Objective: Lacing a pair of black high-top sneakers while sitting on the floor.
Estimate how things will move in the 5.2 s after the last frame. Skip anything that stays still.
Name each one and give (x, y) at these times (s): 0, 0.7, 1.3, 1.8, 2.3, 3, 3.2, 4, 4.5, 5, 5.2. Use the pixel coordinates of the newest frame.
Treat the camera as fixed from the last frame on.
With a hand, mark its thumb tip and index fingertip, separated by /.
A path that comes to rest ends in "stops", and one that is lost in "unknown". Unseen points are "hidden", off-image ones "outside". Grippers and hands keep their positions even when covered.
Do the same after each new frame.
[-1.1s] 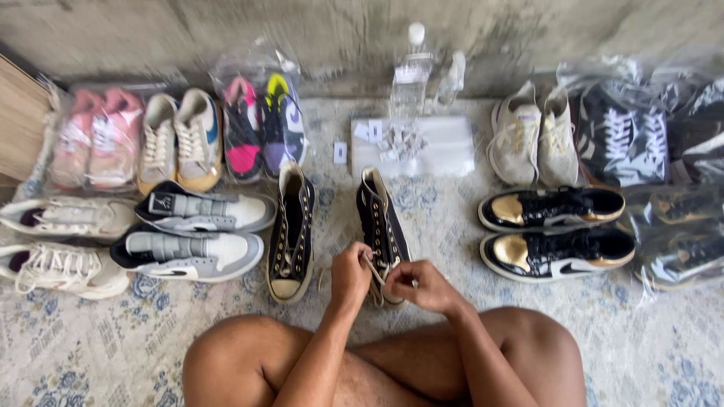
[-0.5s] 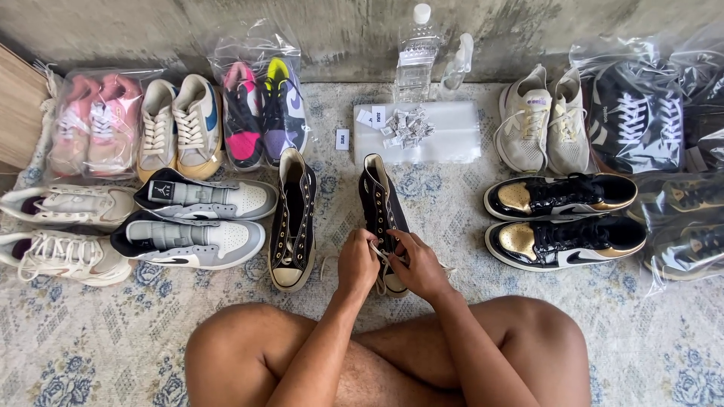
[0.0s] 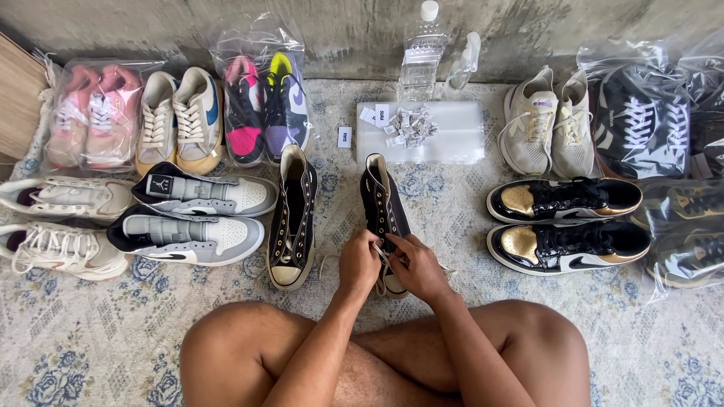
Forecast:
white shoelace: (382, 254) (379, 249) (379, 245) (380, 246) (380, 246) (394, 246) (395, 245) (372, 242) (381, 241) (394, 240) (396, 238)
left hand: (377, 242)/(375, 243) (375, 237)/(378, 235) (376, 235)/(372, 234) (377, 237)/(372, 236) (375, 241)/(373, 240) (375, 241)/(372, 237) (374, 238)/(372, 236) (271, 228)/(281, 256) (330, 222)/(325, 215) (390, 252)/(374, 249) (386, 243)/(374, 238)
right hand: (394, 256)/(387, 235) (392, 260)/(390, 239) (394, 258)/(384, 243) (394, 246)/(385, 235) (391, 246)/(388, 243) (419, 241)/(414, 239) (431, 234)/(428, 235) (423, 237)/(423, 238) (433, 229)/(432, 231) (438, 223)/(437, 227) (443, 219)/(441, 224)

